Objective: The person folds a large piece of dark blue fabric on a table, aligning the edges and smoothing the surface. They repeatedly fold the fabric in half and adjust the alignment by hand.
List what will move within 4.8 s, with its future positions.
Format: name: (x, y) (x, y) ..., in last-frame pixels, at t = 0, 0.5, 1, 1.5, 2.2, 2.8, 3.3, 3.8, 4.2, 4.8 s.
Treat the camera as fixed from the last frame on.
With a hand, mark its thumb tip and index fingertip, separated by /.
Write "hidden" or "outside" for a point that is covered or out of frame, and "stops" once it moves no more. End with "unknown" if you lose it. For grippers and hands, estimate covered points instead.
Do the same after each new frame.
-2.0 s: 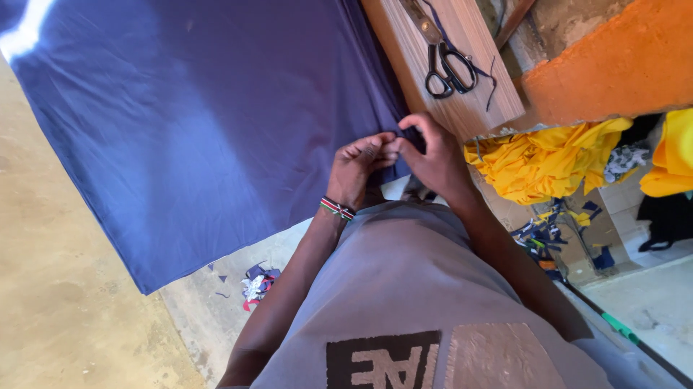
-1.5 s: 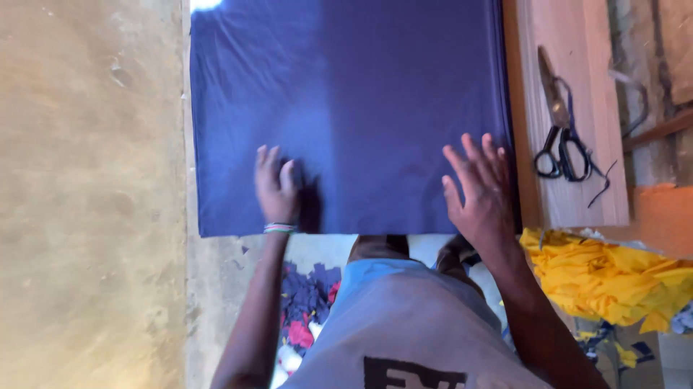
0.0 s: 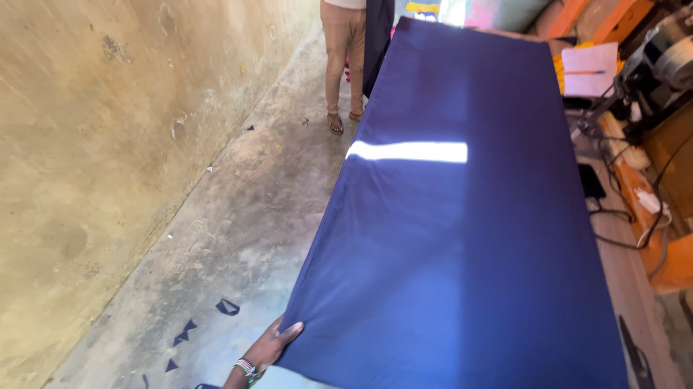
dark blue fabric sheet: (455, 189) (464, 183) (426, 190) (425, 218) stops
dark blue fabric sheet: (378, 38) (378, 38) (378, 38) (149, 190) (176, 244) (139, 227) (36, 237) (73, 201) (169, 219) (147, 235)
left hand: (302, 322)/(306, 311) (301, 313)/(295, 314) (306, 320)/(300, 310) (170, 232)/(209, 222) outside/(172, 359) (25, 319)/(49, 293) (16, 244)/(18, 231) (209, 288)/(210, 278) (185, 298)/(188, 293) (173, 320)/(171, 317)

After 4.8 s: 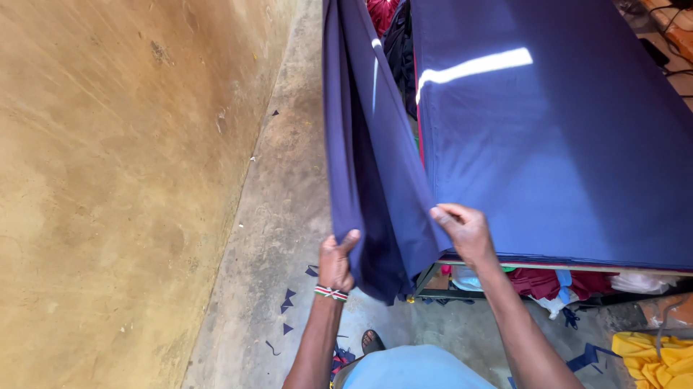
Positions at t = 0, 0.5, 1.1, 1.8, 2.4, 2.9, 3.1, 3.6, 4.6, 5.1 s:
dark blue fabric sheet: (368, 135) (377, 139) (368, 124) (366, 117) (349, 148) (357, 155) (357, 154) (369, 143) (316, 124) (197, 90)
left hand: (359, 230)/(355, 229) (318, 245)/(319, 240) (380, 242)/(385, 235) (384, 243)/(387, 240) (376, 241)/(378, 234) (372, 245)/(377, 238) (370, 241)/(376, 235) (362, 250)/(372, 242) (262, 136)/(266, 142) unknown
right hand: (431, 212)/(431, 212) (492, 225)/(487, 223) (403, 241)/(399, 236) (397, 252)/(396, 247) (392, 249)/(388, 242) (385, 255)/(384, 251) (381, 255)/(380, 251) (375, 260)/(375, 262) (377, 249)/(375, 259) (339, 261)/(334, 262)

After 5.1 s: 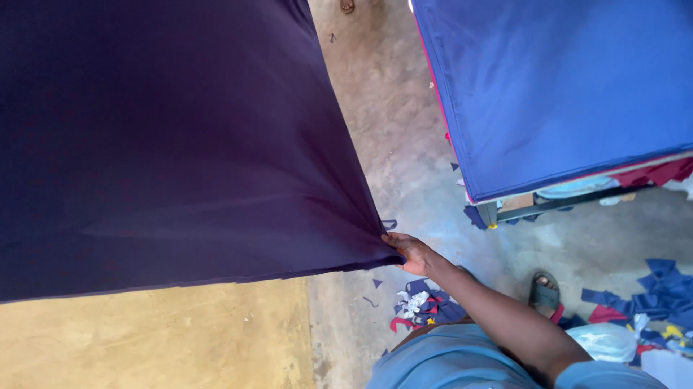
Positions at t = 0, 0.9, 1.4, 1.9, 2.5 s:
dark blue fabric sheet: (173, 130) outside outside outside outside
right hand: (380, 235)/(377, 236) outside outside outside outside

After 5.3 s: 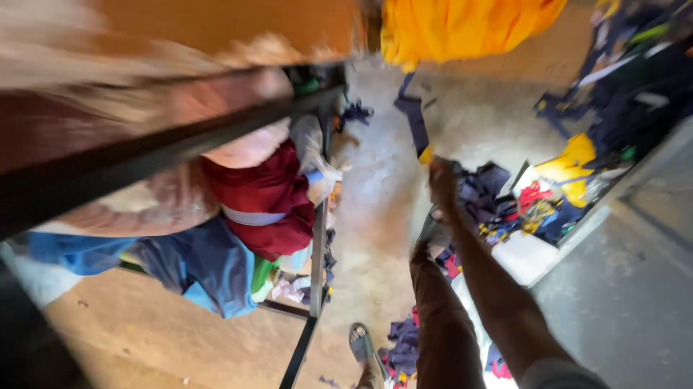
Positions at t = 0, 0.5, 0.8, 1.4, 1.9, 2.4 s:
small yellow fabric piece: (426, 156) (391, 369) outside outside outside outside
right hand: (431, 163)/(432, 172) outside unknown

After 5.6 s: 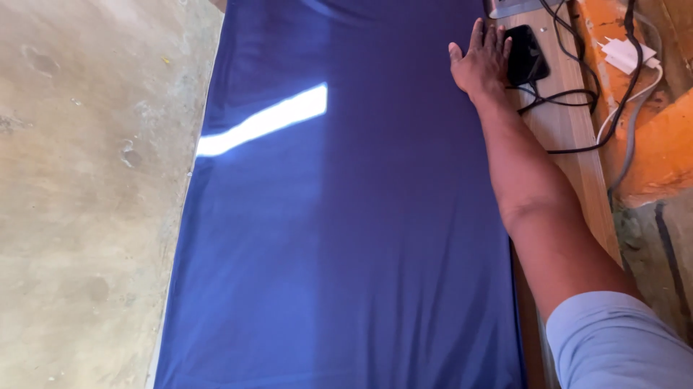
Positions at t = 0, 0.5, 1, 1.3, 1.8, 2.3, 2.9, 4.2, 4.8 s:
dark blue fabric sheet: (336, 162) (336, 162) (336, 162) (336, 162) (336, 162) (338, 200) (348, 207) (342, 181) (329, 176)
right hand: (452, 44)/(481, 20) (403, 147)/(425, 103) (456, 217)/(486, 178) (564, 386)/(585, 359) outside outside outside outside outside

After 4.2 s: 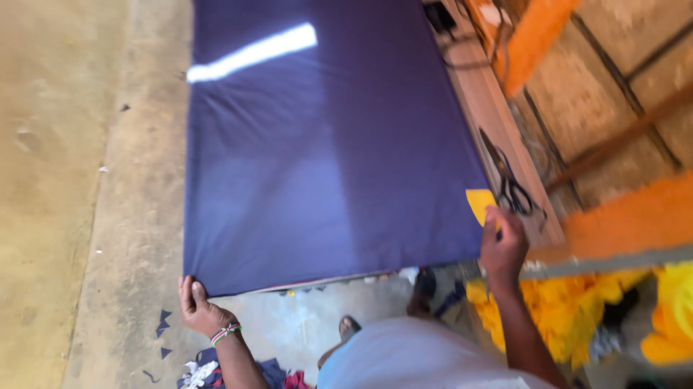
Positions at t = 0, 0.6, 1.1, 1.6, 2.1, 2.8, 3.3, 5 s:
dark blue fabric sheet: (325, 108) (321, 91) (318, 83) (313, 72) (286, 85) stops
left hand: (196, 284)/(188, 278) (197, 285)/(192, 280) (200, 286)/(193, 280) (201, 287)/(192, 280) (176, 261)/(177, 257) (187, 261)/(196, 248) (187, 259)/(195, 247) unknown
right hand: (493, 216)/(488, 210) (401, 233)/(402, 210) (410, 250)/(407, 228) (409, 244)/(407, 221) (403, 246)/(400, 226) (330, 248)/(335, 225) (319, 247)/(325, 227) (312, 245)/(317, 229)

